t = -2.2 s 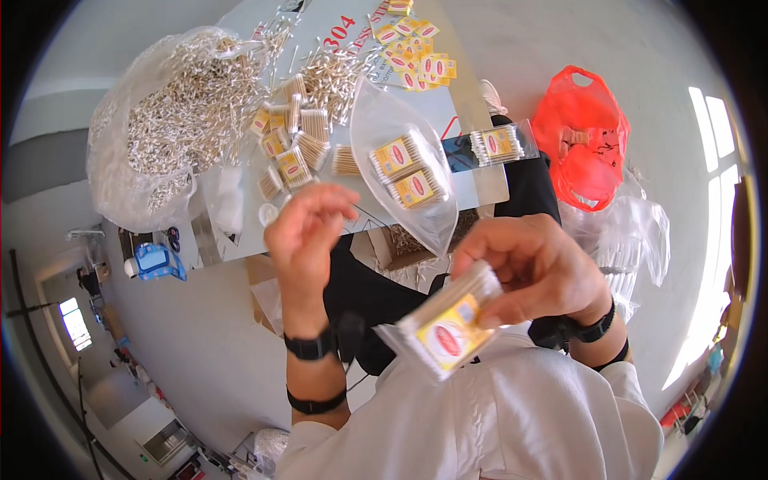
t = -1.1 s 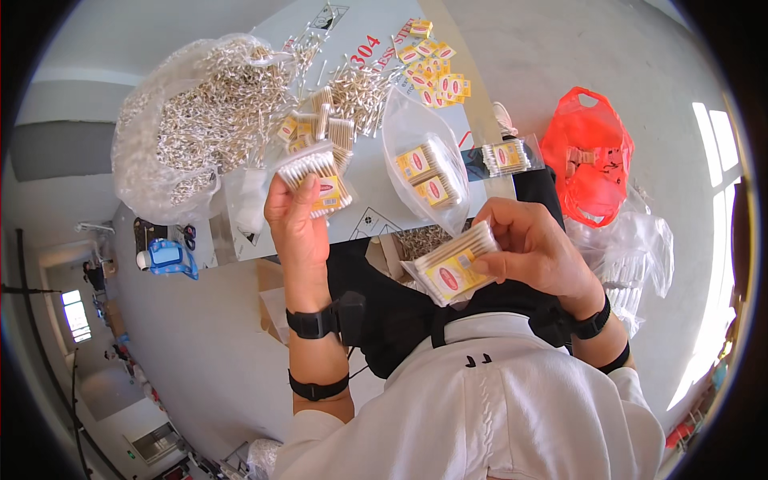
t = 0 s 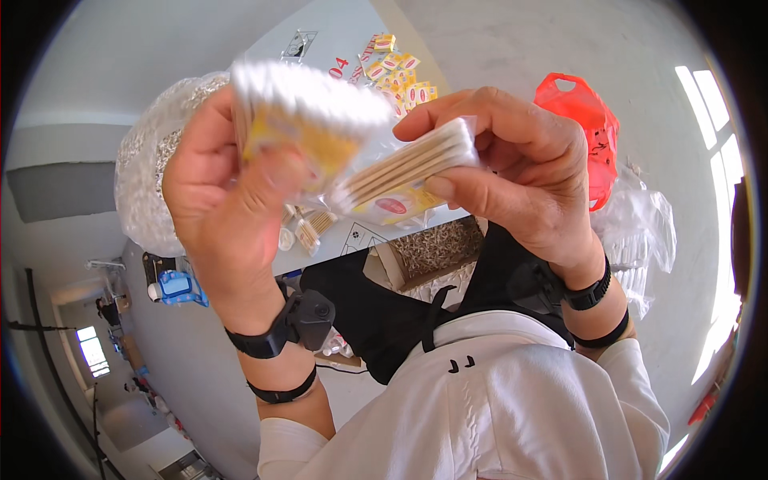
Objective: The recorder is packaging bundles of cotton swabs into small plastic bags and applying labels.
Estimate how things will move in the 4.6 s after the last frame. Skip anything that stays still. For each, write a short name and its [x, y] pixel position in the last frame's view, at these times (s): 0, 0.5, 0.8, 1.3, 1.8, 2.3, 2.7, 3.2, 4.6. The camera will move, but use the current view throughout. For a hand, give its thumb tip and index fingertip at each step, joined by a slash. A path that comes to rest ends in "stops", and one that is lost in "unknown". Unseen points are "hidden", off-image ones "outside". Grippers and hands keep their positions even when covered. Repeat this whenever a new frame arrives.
cotton swab pack with yellow label: [402, 174] [317, 58] [367, 117] [373, 168] [359, 211] [351, 305] [412, 291] [421, 314] [422, 298]
cotton swab pack with yellow label: [306, 120] [221, 114] [311, 141] [356, 180] hidden hidden hidden hidden [403, 299]
left hand: [307, 147]/[299, 98] [335, 98]/[319, 62] [361, 141]/[345, 113] [367, 186]/[363, 172] [355, 212]/[353, 191] [386, 304]/[367, 275] [416, 279]/[404, 249] [418, 303]/[416, 254] [408, 322]/[391, 287]
right hand: [441, 195]/[427, 148] [424, 140]/[443, 122] [416, 158]/[447, 157] [427, 152]/[449, 161] [418, 228]/[422, 178] [424, 297]/[411, 262] [447, 288]/[436, 240] [445, 291]/[454, 272] [439, 319]/[445, 288]

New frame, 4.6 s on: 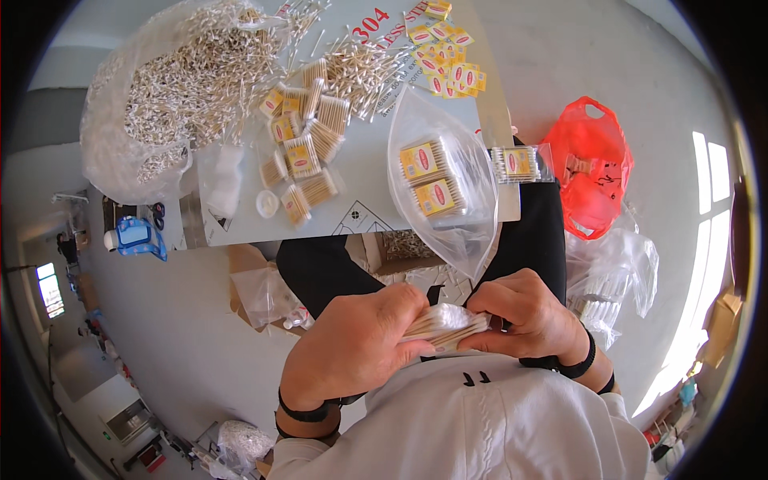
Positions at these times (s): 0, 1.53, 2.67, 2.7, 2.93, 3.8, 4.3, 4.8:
cotton swab pack with yellow label: [450, 326] [360, 130] [388, 187] [391, 184] [391, 176] [417, 169] [436, 163] [434, 161]
cotton swab pack with yellow label: [434, 329] [322, 212] hidden hidden hidden hidden hidden hidden
clear zip bag of swab packs: [442, 186] [442, 186] [438, 177] [440, 175] [436, 172] [439, 167] [458, 175] [449, 175]
left hand: [429, 351]/[417, 309] [330, 181]/[324, 113] [409, 215]/[409, 206] [406, 218]/[406, 209] [427, 212]/[427, 204] [428, 183]/[431, 176] [297, 205]/[279, 208] [320, 206]/[297, 207]
right hand: [463, 351]/[477, 319] [531, 210]/[555, 191] [401, 221]/[420, 196] [402, 219]/[421, 194] [394, 222]/[413, 196] [421, 195]/[436, 184] [517, 159]/[521, 183] [513, 161]/[516, 182]

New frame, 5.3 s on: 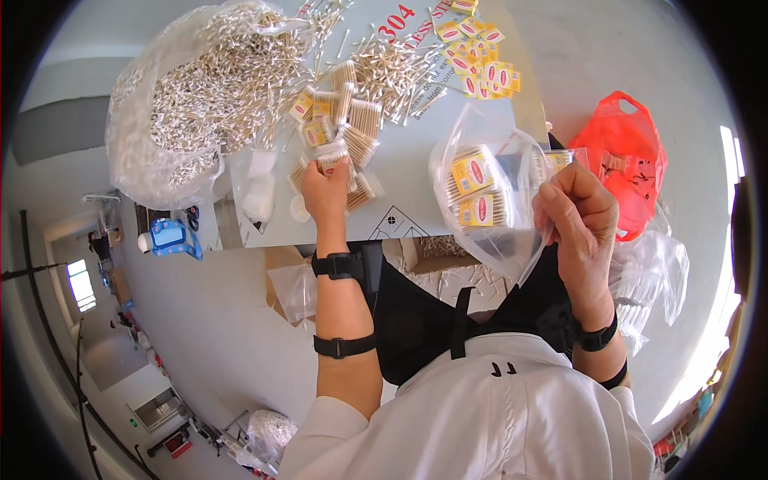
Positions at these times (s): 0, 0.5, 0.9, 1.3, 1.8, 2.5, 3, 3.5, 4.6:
cotton swab pack with yellow label: [330, 155] [316, 163] [320, 133] [330, 103] stops
cotton swab pack with yellow label: [338, 161] [338, 161] [349, 163] [364, 166] [381, 170] [397, 175] stops
cotton swab pack with yellow label: hidden hidden hidden hidden [332, 161] [346, 174] [483, 313] [527, 326] [498, 316]
left hand: [349, 162]/[328, 165] [330, 166]/[313, 154] [342, 168]/[361, 158] [345, 170]/[357, 155] [382, 183]/[378, 154] [354, 170]/[341, 158] [493, 325]/[479, 303] [516, 333]/[504, 325] [504, 318]/[492, 315]
right hand: [548, 185]/[549, 206] [547, 184]/[551, 206] [548, 186]/[552, 206] [548, 188]/[552, 208] [546, 189]/[550, 208] [570, 210]/[581, 213] [494, 328]/[497, 300] [527, 328]/[532, 312] [499, 321]/[504, 312]

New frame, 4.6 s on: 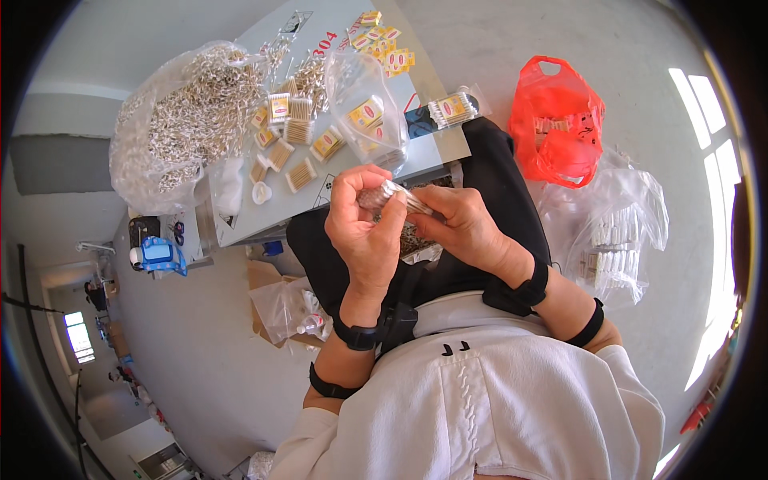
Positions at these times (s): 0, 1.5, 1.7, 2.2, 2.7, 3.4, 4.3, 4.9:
cotton swab pack with yellow label: [398, 198] [438, 158] [440, 153] [437, 155] [434, 147] stops
left hand: [401, 194]/[380, 184] [450, 167]/[439, 160] [449, 165]/[438, 158] [430, 161]/[427, 155] [441, 156]/[431, 153] [430, 150]/[427, 152] stops
right hand: [416, 221]/[416, 210] [450, 151]/[447, 160] [451, 149]/[446, 158] [441, 161]/[443, 167] [443, 144]/[439, 154] [436, 145]/[433, 151] stops

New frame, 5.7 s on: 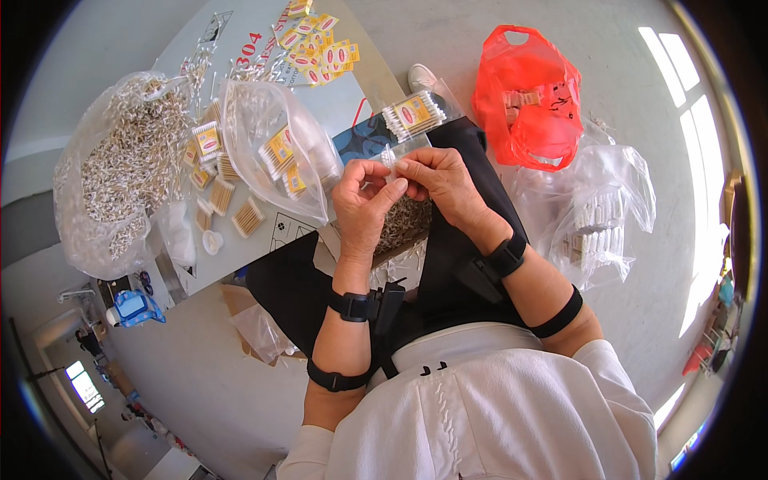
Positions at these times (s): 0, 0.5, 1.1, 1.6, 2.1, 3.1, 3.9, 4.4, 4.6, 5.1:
cotton swab pack with yellow label: [391, 168] [391, 167] [391, 167] [395, 167] [399, 174] [416, 196] stops
left hand: [404, 181]/[388, 174] [403, 181]/[386, 174] [404, 180]/[387, 173] [396, 176]/[392, 177] [407, 189]/[401, 190] [412, 200]/[379, 177] [410, 202]/[377, 185] [395, 198]/[369, 183] stops

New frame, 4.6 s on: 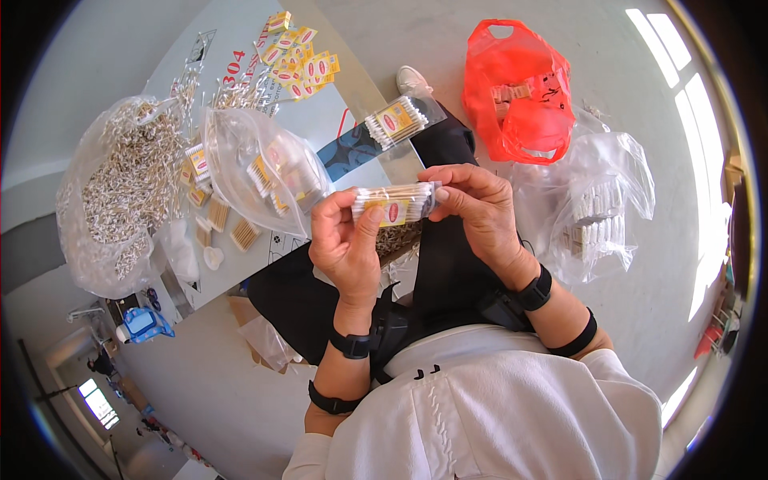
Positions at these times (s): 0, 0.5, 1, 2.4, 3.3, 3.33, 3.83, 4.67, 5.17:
cotton swab pack with yellow label: [396, 204] [396, 206] [398, 206] [369, 235] [307, 279] [304, 276] [280, 270] [307, 289] [319, 301]
single wooden cotton swab: hidden hidden hidden [438, 202] [287, 101] [283, 99] hidden hidden hidden
left hand: [378, 209]/[352, 194] [380, 210]/[354, 196] [380, 215]/[355, 201] [352, 241]/[325, 227] [291, 279]/[276, 270] [289, 277]/[275, 269] [263, 271]/[254, 265] [283, 299]/[262, 280] [291, 309]/[269, 290]
right hand: [440, 189]/[437, 182] [439, 192]/[436, 189] [439, 189]/[431, 189] [475, 193]/[481, 196] [307, 91]/[315, 91] [295, 90]/[304, 88] [257, 99]/[257, 94] [431, 286]/[440, 288] [432, 304]/[442, 303]

